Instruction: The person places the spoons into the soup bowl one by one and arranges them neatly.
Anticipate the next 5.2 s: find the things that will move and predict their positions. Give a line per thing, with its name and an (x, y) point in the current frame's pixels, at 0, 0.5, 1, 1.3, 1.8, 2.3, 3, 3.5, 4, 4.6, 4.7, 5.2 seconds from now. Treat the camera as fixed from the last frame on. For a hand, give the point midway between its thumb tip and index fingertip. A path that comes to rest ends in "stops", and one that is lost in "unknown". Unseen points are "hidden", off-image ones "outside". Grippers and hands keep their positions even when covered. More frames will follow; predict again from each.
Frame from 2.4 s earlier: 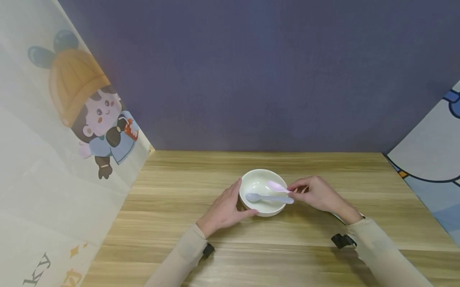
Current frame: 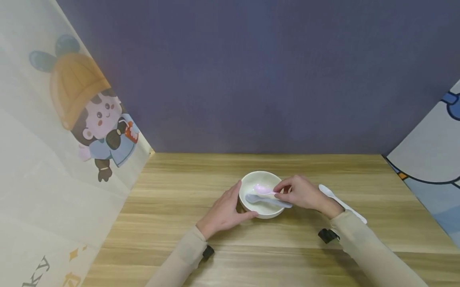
pink plastic spoon: (277, 194) (274, 195) (273, 195) stops
right hand: (277, 197) (274, 197) (273, 197) (271, 197) (270, 198) (270, 199) (275, 190) (281, 188) (284, 187) (290, 188) (291, 189) (297, 192)

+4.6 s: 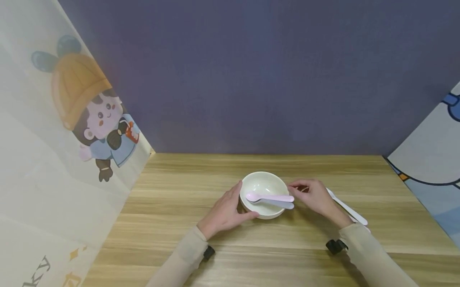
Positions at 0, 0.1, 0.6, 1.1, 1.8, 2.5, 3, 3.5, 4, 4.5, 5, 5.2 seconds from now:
right hand: (291, 189) (292, 190) (297, 193) (306, 190) (321, 183) (328, 200) (336, 200) (342, 203) (347, 204) stops

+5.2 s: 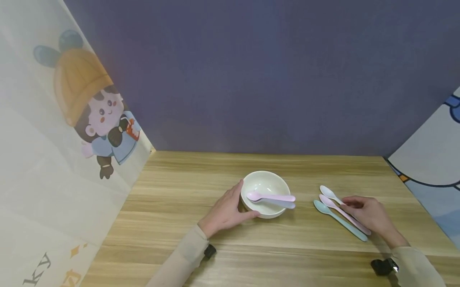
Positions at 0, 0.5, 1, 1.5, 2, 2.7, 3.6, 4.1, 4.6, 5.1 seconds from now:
white plastic spoon: (343, 204) (343, 204) (343, 204) (342, 202) (343, 200) (345, 199) (336, 197) (331, 194) (329, 194) (324, 192)
right hand: (347, 205) (346, 206) (347, 205) (346, 204) (346, 202) (342, 201) (333, 198) (328, 197) (324, 194) (320, 193)

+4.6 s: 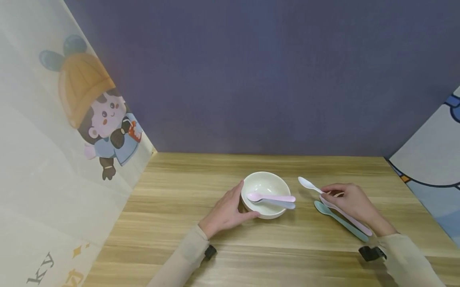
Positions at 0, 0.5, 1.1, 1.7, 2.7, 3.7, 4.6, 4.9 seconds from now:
white plastic spoon: (324, 194) (319, 192) (314, 191) (308, 191) (300, 190) (288, 188) (281, 189) (278, 190)
right hand: (324, 195) (320, 194) (314, 192) (308, 192) (300, 191) (289, 191) (282, 192) (280, 193)

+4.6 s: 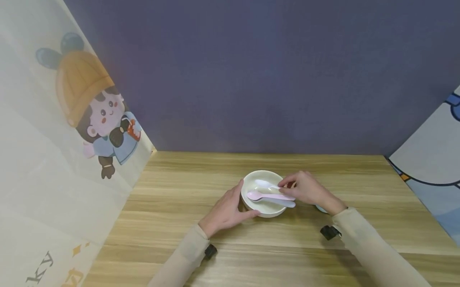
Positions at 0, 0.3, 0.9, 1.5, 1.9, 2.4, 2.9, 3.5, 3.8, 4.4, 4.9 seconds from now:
white plastic spoon: (281, 188) (278, 189) (274, 191) stops
right hand: (282, 191) (280, 192) (276, 193) (276, 193) (276, 192) (279, 190) (285, 187) (294, 186) (297, 188) (304, 190) (308, 192)

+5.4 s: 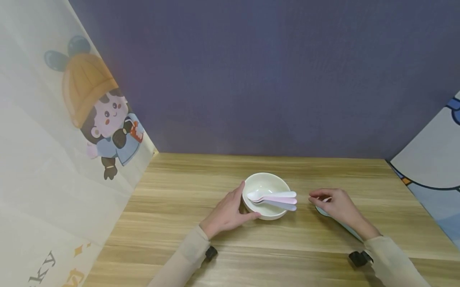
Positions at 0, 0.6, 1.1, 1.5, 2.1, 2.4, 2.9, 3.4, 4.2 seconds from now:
pale pink plastic spoon: (337, 208) (337, 208) (337, 208) (337, 208) (337, 208) (337, 208) (348, 217) stops
right hand: (313, 199) (319, 202) (327, 207) (334, 210) (341, 214) (344, 215) stops

